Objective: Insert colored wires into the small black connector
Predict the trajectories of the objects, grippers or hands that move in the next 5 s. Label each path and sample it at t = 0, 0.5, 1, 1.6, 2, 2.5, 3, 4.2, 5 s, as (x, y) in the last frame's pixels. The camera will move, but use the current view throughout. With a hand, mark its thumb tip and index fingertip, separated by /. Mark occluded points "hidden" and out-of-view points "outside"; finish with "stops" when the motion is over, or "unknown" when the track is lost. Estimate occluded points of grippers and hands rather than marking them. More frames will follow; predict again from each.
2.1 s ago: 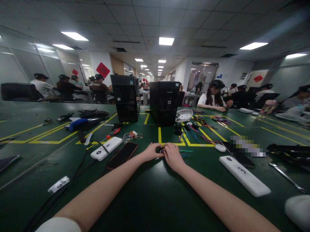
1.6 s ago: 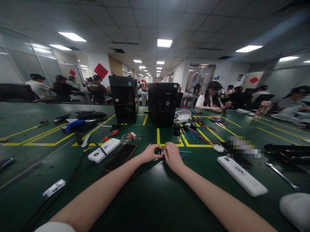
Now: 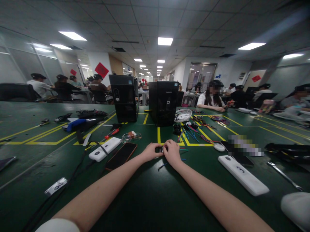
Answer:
bunch of short colored wires: (184, 151) (183, 152) (183, 152) (183, 152) (183, 151) (182, 153) (182, 153) (160, 162) (163, 163)

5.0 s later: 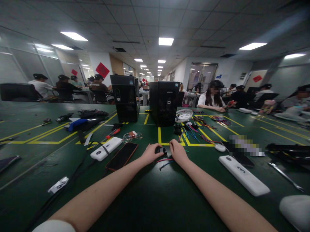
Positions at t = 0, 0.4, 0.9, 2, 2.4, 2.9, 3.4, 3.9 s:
small black connector: (160, 150) (162, 149) (161, 154) (161, 152) (162, 152) (186, 152) (205, 152) (205, 152)
bunch of short colored wires: (165, 162) (165, 162) (165, 162) (166, 167) (170, 154) (187, 147) (208, 143) (205, 141)
right hand: (170, 145)/(168, 146) (169, 147)/(168, 147) (169, 156)/(166, 156) (174, 169)/(170, 166) (174, 158)/(172, 156) (188, 154)/(191, 152) (208, 143)/(210, 146) (206, 146)/(207, 148)

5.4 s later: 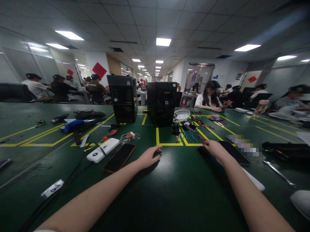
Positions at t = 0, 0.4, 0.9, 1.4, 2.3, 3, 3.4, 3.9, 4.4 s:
small black connector: (203, 152) (203, 152) (203, 152) (203, 152) (203, 152) (202, 149) (171, 154) (161, 158) (159, 158)
bunch of short colored wires: (204, 144) (209, 151) (210, 153) (210, 154) (212, 159) (207, 159) (176, 153) (186, 161) (183, 158)
left hand: (160, 156)/(163, 147) (160, 156)/(163, 147) (160, 156)/(163, 148) (160, 156)/(163, 147) (160, 157)/(163, 148) (161, 157)/(164, 151) (158, 150)/(160, 146) (160, 150)/(163, 153) (157, 149)/(161, 146)
right hand: (204, 144)/(204, 147) (210, 144)/(208, 144) (210, 147)/(206, 146) (208, 147)/(204, 146) (212, 146)/(208, 144) (208, 149)/(205, 150) (177, 152)/(173, 153) (164, 163)/(161, 157) (164, 162)/(159, 155)

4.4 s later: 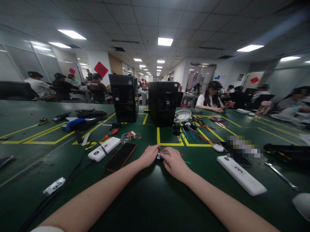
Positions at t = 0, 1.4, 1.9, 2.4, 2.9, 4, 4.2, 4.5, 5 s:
left hand: (157, 149)/(162, 146) (157, 149)/(161, 144) (158, 150)/(162, 147) (158, 150)/(162, 146) (159, 150)/(163, 147) (157, 147)/(162, 149) (162, 157)/(164, 152) (163, 161)/(164, 153) (164, 162)/(164, 156)

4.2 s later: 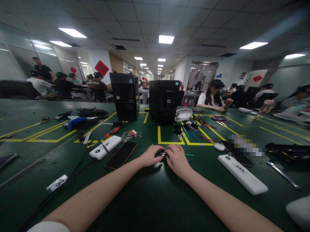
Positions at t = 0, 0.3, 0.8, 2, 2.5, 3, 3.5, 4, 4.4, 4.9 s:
bunch of short colored wires: (188, 155) (187, 154) (187, 156) (184, 152) (184, 151) (184, 148) (182, 151) (185, 154) (170, 160) (170, 161)
left hand: (163, 156)/(165, 151) (164, 159)/(165, 152) (165, 161)/(164, 154) (163, 155)/(163, 149) (163, 155)/(163, 149) (161, 152)/(160, 146) (161, 152)/(160, 146) (164, 158)/(164, 151) stops
right hand: (168, 157)/(164, 152) (166, 157)/(163, 155) (166, 157)/(164, 156) (164, 152)/(163, 152) (165, 151)/(163, 151) (167, 150)/(166, 150) (163, 155)/(162, 156) (165, 151)/(164, 151) (164, 151)/(163, 150) (165, 148)/(165, 148)

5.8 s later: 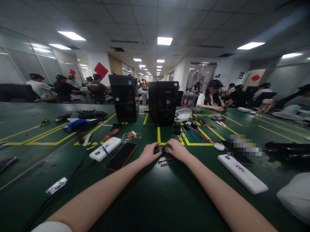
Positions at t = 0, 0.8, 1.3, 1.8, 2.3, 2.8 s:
left hand: (161, 153)/(160, 144) (161, 151)/(161, 147) (162, 151)/(161, 148) (161, 150)/(161, 144) (158, 144)/(160, 143) (157, 143)/(160, 141)
right hand: (168, 148)/(166, 146) (164, 148)/(165, 150) (165, 147)/(165, 149) (165, 148)/(165, 149) (164, 160)/(164, 159) (170, 164)/(167, 160)

